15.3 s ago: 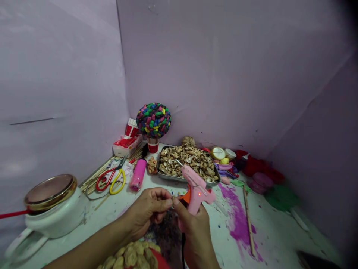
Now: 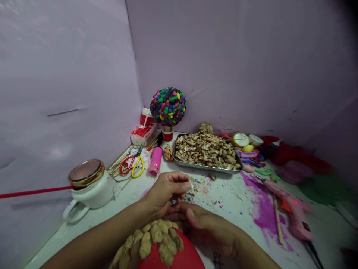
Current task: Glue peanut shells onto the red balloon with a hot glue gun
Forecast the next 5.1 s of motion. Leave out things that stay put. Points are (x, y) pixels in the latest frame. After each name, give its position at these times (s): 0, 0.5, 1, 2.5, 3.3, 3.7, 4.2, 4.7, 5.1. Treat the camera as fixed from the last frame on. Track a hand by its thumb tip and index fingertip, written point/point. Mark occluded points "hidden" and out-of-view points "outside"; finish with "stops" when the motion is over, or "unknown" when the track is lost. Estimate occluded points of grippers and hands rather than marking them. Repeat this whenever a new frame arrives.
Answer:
red balloon covered with peanut shells: (159, 252) (159, 252) (184, 238) (209, 212) (210, 212) (211, 213) (212, 214) (211, 224) (214, 223)
peanut shell piece: (190, 184) (192, 176) (174, 156) hidden hidden hidden hidden hidden hidden
left hand: (195, 185)/(190, 181) (195, 181)/(192, 177) (177, 160)/(173, 157) (189, 214)/(197, 214) (192, 210)/(196, 215) (192, 207)/(204, 214) (196, 206)/(211, 206) (204, 204)/(206, 180) (204, 203)/(202, 180)
right hand: (185, 215)/(166, 215) (179, 225)/(154, 230) (216, 217)/(191, 196) (224, 201)/(227, 179) (226, 201)/(229, 179) (228, 200)/(229, 179) (235, 199)/(231, 177) (242, 201)/(223, 179) (265, 214)/(263, 210)

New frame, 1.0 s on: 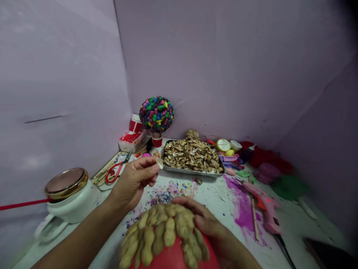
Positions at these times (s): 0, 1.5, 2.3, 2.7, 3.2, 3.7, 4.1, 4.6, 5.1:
red balloon covered with peanut shells: (167, 243) (192, 215) (192, 215) (193, 216) (194, 216) (193, 226) (195, 225) (196, 229) (197, 231)
left hand: (162, 167)/(159, 163) (173, 219)/(180, 218) (176, 215)/(179, 219) (175, 211)/(186, 217) (178, 209)/(192, 209) (186, 208)/(189, 184) (186, 207)/(185, 185) (191, 228)/(190, 192) (193, 237)/(188, 198)
right hand: (197, 219)/(176, 201) (205, 203)/(209, 182) (207, 204)/(211, 183) (208, 203)/(211, 182) (215, 201)/(213, 181) (220, 203)/(205, 183) (236, 212)/(234, 209) (217, 224)/(205, 224) (219, 228)/(220, 223)

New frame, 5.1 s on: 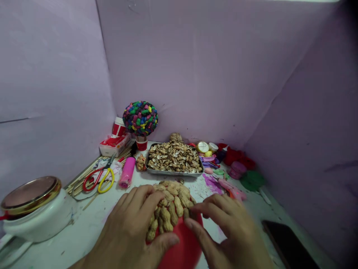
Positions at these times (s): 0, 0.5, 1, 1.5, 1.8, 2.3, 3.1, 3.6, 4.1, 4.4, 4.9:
red balloon covered with peanut shells: (173, 226) (174, 226) (174, 225) (174, 224) (173, 224) (167, 224) (164, 223) (165, 222) stops
left hand: (170, 232)/(167, 196) (167, 230)/(167, 197) (169, 233)/(168, 198) (169, 230)/(168, 199) (165, 228)/(167, 198) (157, 212)/(163, 189) (153, 209)/(162, 210) (159, 213)/(164, 209) (157, 212)/(167, 209) (157, 212)/(166, 211) (160, 212)/(169, 210)
right hand: (193, 220)/(194, 216) (194, 224)/(189, 221) (202, 220)/(187, 223) (195, 228)/(188, 224) (191, 222)/(188, 220) (193, 199)/(190, 182) (173, 206)/(175, 184) (173, 208)/(176, 185) (173, 209)/(177, 184) (172, 209)/(177, 186) (174, 209)/(178, 188)

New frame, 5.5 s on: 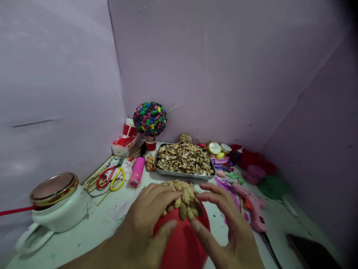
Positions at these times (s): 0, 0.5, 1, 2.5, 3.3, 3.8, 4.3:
red balloon covered with peanut shells: (180, 226) (181, 226) (180, 226) (183, 219) (180, 215) (159, 219) (158, 210)
left hand: (172, 219)/(185, 197) (174, 222)/(188, 206) (169, 220)/(187, 217) (171, 220)/(187, 211) (170, 198)/(176, 181) (157, 193)/(168, 193) (162, 193)/(167, 198)
right hand: (193, 217)/(196, 199) (191, 218)/(191, 206) (188, 223)/(189, 212) (196, 213)/(197, 208) (200, 191)/(191, 183) unknown

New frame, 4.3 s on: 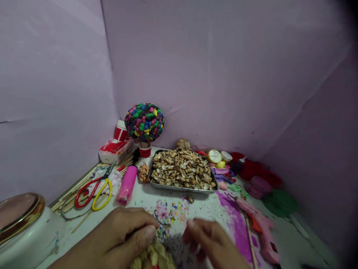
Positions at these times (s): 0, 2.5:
left hand: (157, 230)/(163, 233) (171, 222)/(162, 237)
right hand: (188, 207)/(187, 230) (257, 225)/(267, 240)

